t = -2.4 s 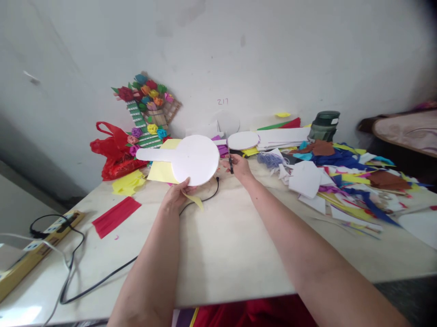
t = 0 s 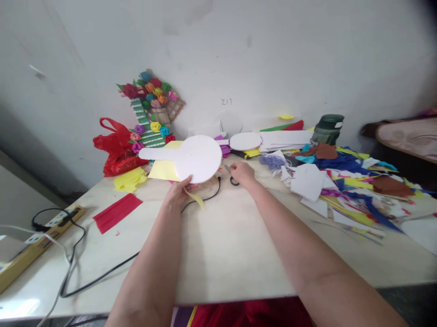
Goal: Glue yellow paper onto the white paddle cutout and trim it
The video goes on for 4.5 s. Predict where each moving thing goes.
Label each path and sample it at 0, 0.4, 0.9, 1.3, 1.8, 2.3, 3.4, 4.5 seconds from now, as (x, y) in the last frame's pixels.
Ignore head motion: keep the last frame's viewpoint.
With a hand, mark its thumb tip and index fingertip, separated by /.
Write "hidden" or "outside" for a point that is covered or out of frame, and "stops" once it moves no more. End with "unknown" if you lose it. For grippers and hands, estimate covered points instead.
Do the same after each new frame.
white paddle cutout with yellow paper backing: (188, 158) (188, 156) (190, 154) (191, 155) (193, 153) (197, 150) (192, 155) (192, 157)
black-handled scissors: (232, 175) (242, 178) stops
left hand: (192, 178)/(191, 172) (195, 177)/(194, 172) (191, 175)/(194, 173) (193, 174)/(196, 176) (198, 182)/(199, 183) (190, 176)/(190, 175) (183, 170)/(185, 168) (178, 171)/(178, 166)
right hand: (229, 169)/(230, 170) (213, 165)/(213, 170) (215, 166)/(215, 169) (211, 169)/(212, 172) (215, 167)/(215, 170) (218, 166)/(219, 168) (215, 170)/(215, 172) (213, 171)/(213, 171)

